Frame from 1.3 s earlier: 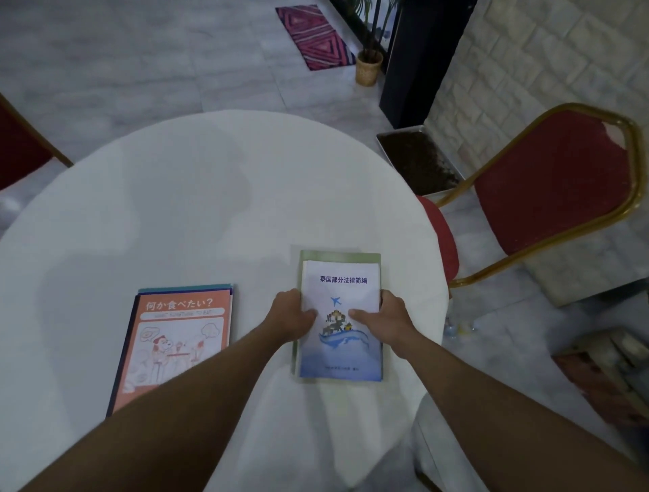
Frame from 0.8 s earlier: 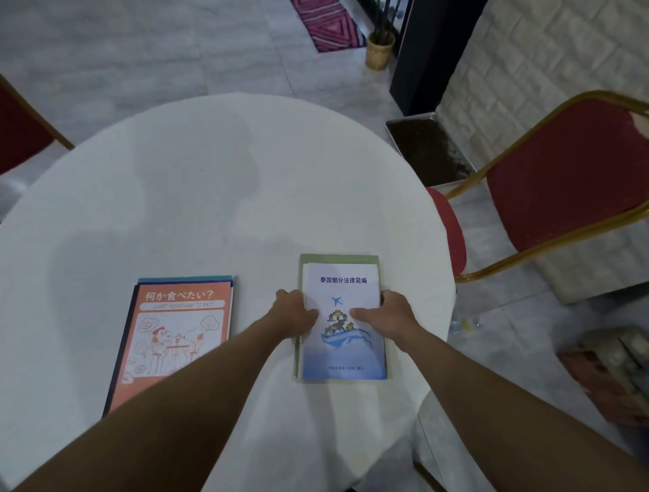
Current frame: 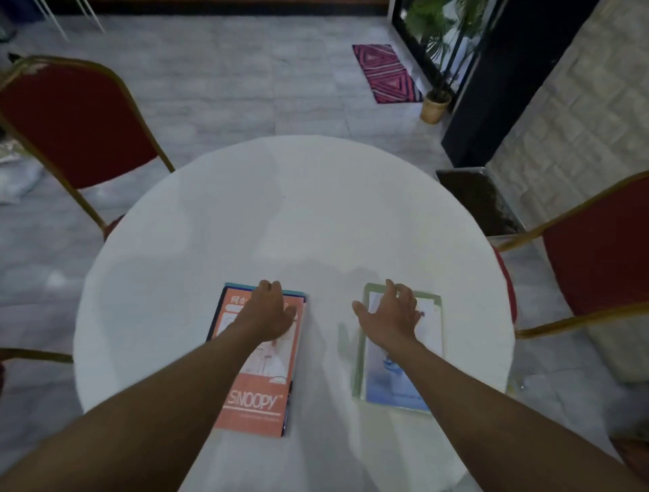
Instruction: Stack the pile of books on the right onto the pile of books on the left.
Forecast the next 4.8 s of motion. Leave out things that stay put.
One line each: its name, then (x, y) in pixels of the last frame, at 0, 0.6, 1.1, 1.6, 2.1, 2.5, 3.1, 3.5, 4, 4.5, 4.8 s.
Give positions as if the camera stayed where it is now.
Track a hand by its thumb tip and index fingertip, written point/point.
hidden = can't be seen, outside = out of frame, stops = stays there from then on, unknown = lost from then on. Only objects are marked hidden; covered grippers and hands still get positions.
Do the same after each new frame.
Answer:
book pile with blue and white cover on top: (402, 347) (402, 347) (402, 347) (402, 347) (402, 347) (402, 347) (402, 347) (397, 345) (395, 337) (340, 267) (314, 236)
book pile with orange Snoopy cover on top: (259, 357) (235, 354) (242, 335) (292, 243) (305, 233) stops
left hand: (294, 303)/(279, 289) (223, 330)/(206, 324) (228, 310)/(222, 305) (272, 235)/(265, 233) (285, 223)/(282, 218) (289, 227)/(282, 215) (343, 283)/(328, 274) (373, 330)/(352, 326) (368, 324)/(353, 315) (319, 255)/(309, 249) (295, 225)/(286, 224)
right hand: (355, 300)/(388, 283) (261, 342)/(278, 331) (273, 321)/(296, 305) (320, 239)/(326, 225) (330, 229)/(336, 225) (334, 226)/(353, 216) (393, 283)/(414, 269) (407, 333)/(432, 334) (405, 324)/(428, 325) (361, 262)/(369, 258) (333, 230)/(340, 229)

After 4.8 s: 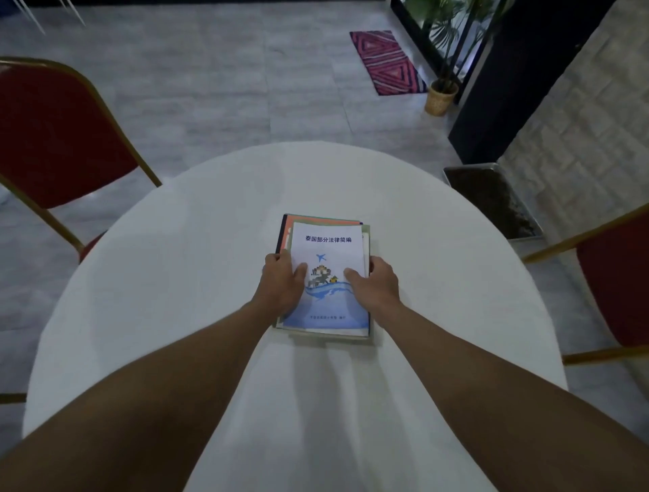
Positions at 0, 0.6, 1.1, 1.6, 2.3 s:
book pile with blue and white cover on top: (326, 279) (313, 263) (316, 266) (318, 270) (319, 273)
book pile with orange Snoopy cover on top: (309, 220) (309, 220) (310, 323) (317, 329) (319, 332)
left hand: (301, 263)/(290, 259) (290, 249)/(288, 236) (285, 253)/(280, 236) (293, 258)/(286, 239) (297, 258)/(288, 241)
right hand: (349, 268)/(356, 265) (337, 260)/(356, 254) (348, 268)/(361, 257) (351, 268)/(361, 247) (348, 264)/(364, 247)

